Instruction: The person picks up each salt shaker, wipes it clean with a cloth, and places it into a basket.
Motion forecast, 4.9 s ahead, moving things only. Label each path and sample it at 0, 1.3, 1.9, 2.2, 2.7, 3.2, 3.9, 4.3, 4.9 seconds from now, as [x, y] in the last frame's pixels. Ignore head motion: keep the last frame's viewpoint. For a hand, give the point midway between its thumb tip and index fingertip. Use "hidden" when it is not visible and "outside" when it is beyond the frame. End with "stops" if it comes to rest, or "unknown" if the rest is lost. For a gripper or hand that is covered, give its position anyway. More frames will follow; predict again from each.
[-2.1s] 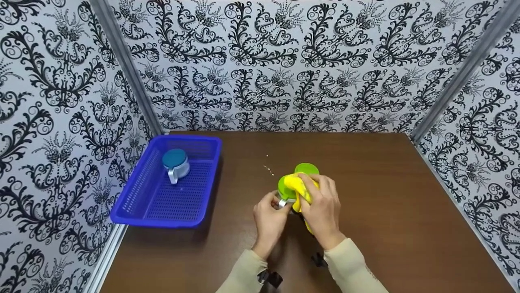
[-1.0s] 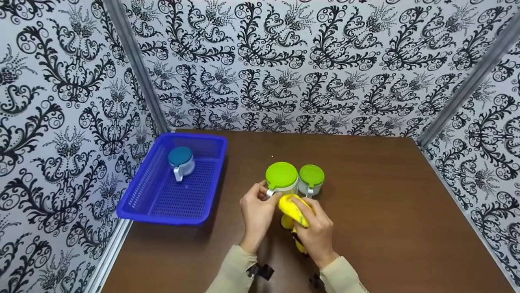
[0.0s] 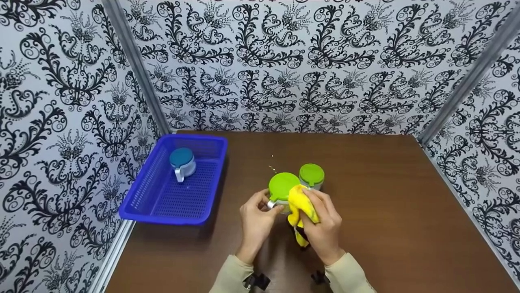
green-lidded salt shaker: [284, 190] [278, 188] [279, 194] [277, 193] [275, 192] [274, 190] [275, 194] stops
yellow cloth: [300, 209] [297, 217] [299, 211] [297, 212] [297, 219] [296, 218] [298, 210] [297, 217] [296, 220]
left hand: [280, 208] [272, 205] [273, 212] [271, 211] [267, 209] [264, 206] [264, 209] [262, 210] [260, 209]

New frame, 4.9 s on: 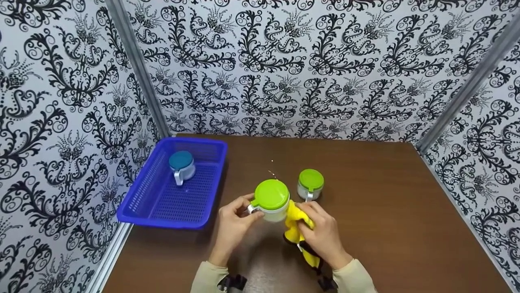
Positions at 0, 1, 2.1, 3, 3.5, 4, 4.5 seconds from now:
green-lidded salt shaker: [272, 199] [270, 205] [273, 205] [275, 213] stops

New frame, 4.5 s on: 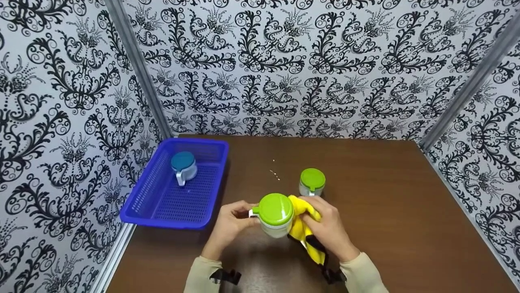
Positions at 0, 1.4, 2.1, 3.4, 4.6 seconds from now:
green-lidded salt shaker: [276, 214] [276, 215] [273, 203] [280, 204] [281, 203]
yellow cloth: [301, 224] [300, 231] [295, 229] [307, 204] [292, 215]

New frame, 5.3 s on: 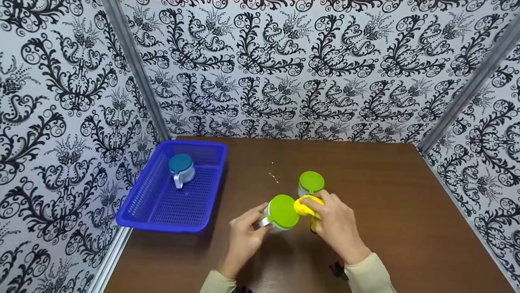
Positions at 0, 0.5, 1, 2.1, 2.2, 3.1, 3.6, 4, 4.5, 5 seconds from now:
yellow cloth: [307, 208] [295, 212] [287, 220] [305, 207] [304, 208] [287, 220] [299, 212] [304, 209] [298, 209] [286, 219]
right hand: [308, 211] [298, 216] [290, 224] [308, 211] [306, 212] [289, 223] [301, 217] [307, 214] [300, 213] [288, 222]

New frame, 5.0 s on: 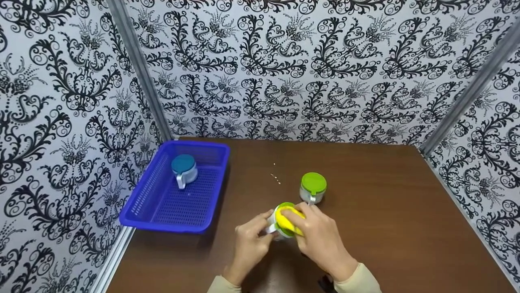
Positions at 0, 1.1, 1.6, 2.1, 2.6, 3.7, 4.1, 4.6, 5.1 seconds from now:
green-lidded salt shaker: [284, 219] [285, 217] [286, 220] [281, 217] [278, 212] [262, 200] [245, 183] [216, 155] [207, 153]
yellow cloth: [288, 220] [300, 204] [293, 205] [285, 216] [293, 217] [315, 216] [321, 218] [329, 220] [328, 222]
left hand: [275, 233] [274, 230] [276, 232] [275, 228] [270, 224] [249, 206] [234, 194] [209, 167] [202, 162]
right hand: [291, 222] [300, 208] [296, 208] [292, 218] [297, 221] [314, 210] [321, 211] [329, 213] [328, 216]

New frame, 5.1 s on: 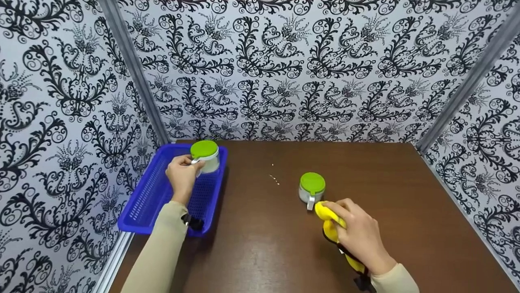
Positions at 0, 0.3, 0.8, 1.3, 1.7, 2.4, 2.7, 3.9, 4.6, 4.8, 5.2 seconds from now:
green-lidded salt shaker: [205, 155] [204, 164] [207, 169] stops
yellow cloth: [328, 221] [329, 222] [329, 222] [330, 222] [331, 222] [333, 222] [337, 223] [349, 226] [344, 226] [337, 222] [321, 212]
left hand: [200, 165] [201, 172] [203, 177] [205, 185] [198, 178] [234, 171] [257, 181] [313, 202] [303, 198] stops
right hand: [328, 216] [329, 217] [328, 216] [330, 218] [330, 217] [333, 217] [336, 216] [347, 220] [342, 220] [336, 216] [321, 203]

